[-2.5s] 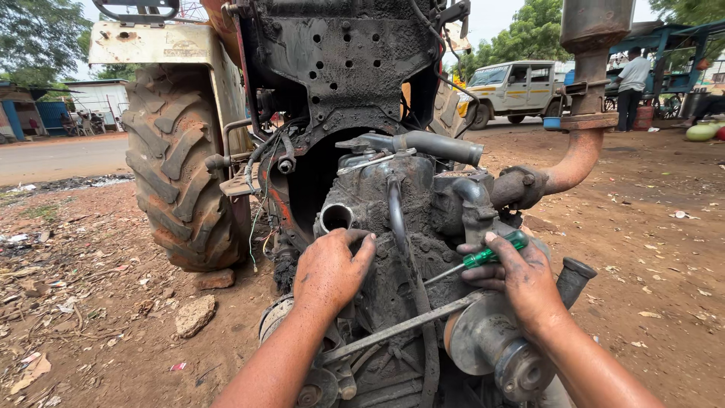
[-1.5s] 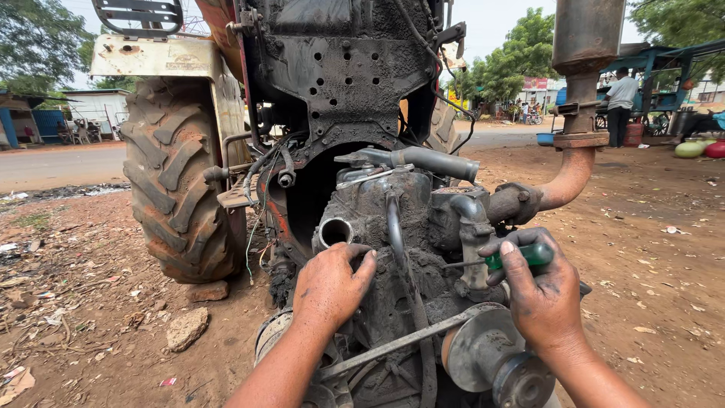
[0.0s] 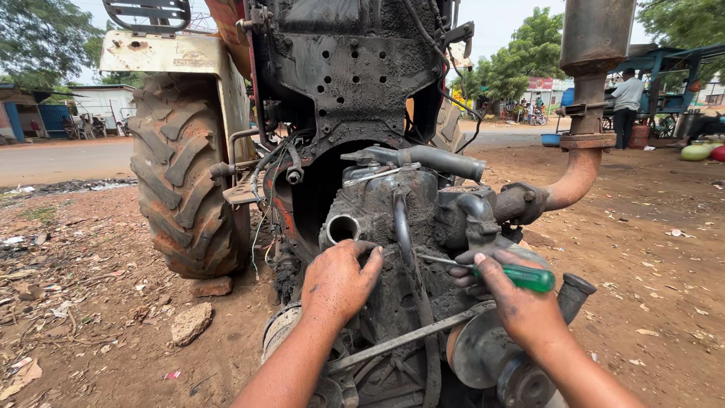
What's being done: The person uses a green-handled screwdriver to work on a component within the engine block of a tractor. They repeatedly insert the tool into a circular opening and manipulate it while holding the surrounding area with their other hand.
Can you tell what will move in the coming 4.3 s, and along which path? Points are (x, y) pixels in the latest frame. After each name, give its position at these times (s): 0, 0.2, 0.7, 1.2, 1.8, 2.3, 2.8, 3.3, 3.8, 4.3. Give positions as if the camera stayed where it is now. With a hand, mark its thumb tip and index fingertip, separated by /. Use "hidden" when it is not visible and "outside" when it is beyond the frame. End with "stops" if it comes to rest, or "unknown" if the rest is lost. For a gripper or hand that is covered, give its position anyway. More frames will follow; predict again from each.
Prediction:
green-handled screwdriver: (510, 273) (516, 276) (529, 279) (518, 280) (488, 198) (452, 199) (438, 202) (437, 176) (430, 180) (429, 191)
right hand: (480, 264)/(464, 266) (484, 263)/(470, 267) (504, 263)/(491, 265) (489, 273)/(497, 273) (458, 197)/(478, 208) (429, 222)/(452, 222) (418, 218)/(449, 220) (418, 194)/(435, 170) (420, 199)/(435, 171) (423, 198)/(435, 187)

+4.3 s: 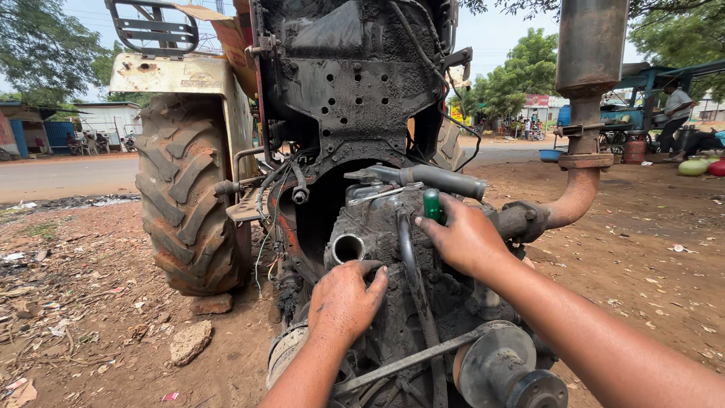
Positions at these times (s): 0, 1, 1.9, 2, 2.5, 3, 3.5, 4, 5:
green-handled screwdriver: (433, 210) (441, 206) (441, 217) (437, 206) (465, 236) (456, 228) (463, 223) (466, 214) (479, 214)
right hand: (426, 216)/(438, 205) (431, 212)/(449, 202) (428, 225)/(442, 212) (434, 217)/(446, 203) (442, 224)/(437, 226) (434, 220)/(420, 230) (440, 217)/(424, 231) (437, 212)/(442, 213) (442, 216)/(450, 219)

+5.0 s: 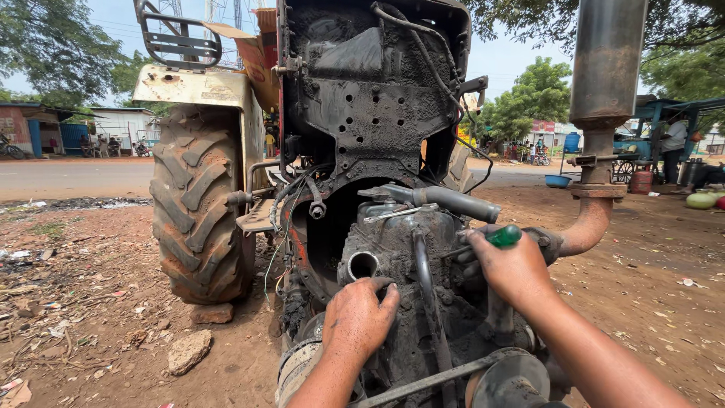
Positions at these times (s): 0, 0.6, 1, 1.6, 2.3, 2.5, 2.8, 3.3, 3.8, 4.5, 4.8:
green-handled screwdriver: (494, 240) (491, 251) (480, 208) (404, 224) (410, 237) (401, 236) (416, 232) (407, 236) (416, 228) (414, 242) (404, 242)
left hand: (392, 287)/(383, 284) (393, 288)/(383, 286) (391, 285)/(382, 283) (385, 286)/(377, 284) (365, 273)/(360, 280) (365, 275)/(359, 280) (364, 275)/(357, 280) (364, 275)/(359, 285) (365, 274)/(356, 280) (364, 275)/(356, 282) (359, 273)/(355, 281)
right hand: (458, 240)/(465, 243) (462, 248)/(457, 255) (456, 210)/(463, 229) (390, 234)/(408, 240) (389, 246)/(412, 258) (384, 245)/(408, 256) (393, 238)/(412, 252) (390, 235)/(416, 256) (389, 224)/(410, 236) (384, 249)/(407, 263) (380, 252)/(404, 266)

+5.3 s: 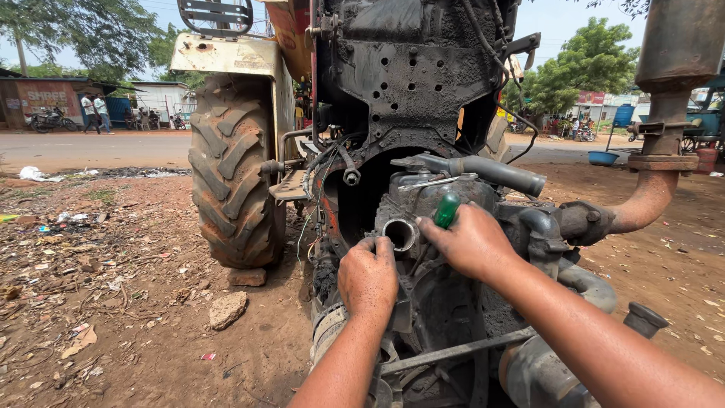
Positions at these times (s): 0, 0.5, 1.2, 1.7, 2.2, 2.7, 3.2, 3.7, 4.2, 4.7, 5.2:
green-handled screwdriver: (444, 215) (449, 262) (563, 267) (554, 278) (564, 298) (569, 317) (579, 306) (561, 286) (545, 244) (535, 235) (524, 225)
left hand: (382, 239)/(382, 250) (388, 241)/(385, 254) (396, 247)/(384, 252) stops
right hand: (410, 228)/(438, 245) (414, 271)/(438, 282) (533, 253)/(549, 280) (518, 276)/(531, 290) (531, 283)/(544, 295) (535, 294)/(541, 307) (549, 295)/(542, 276) (529, 266)/(527, 276) (512, 236)/(509, 255) (502, 231)/(495, 250) (484, 223)/(480, 240)

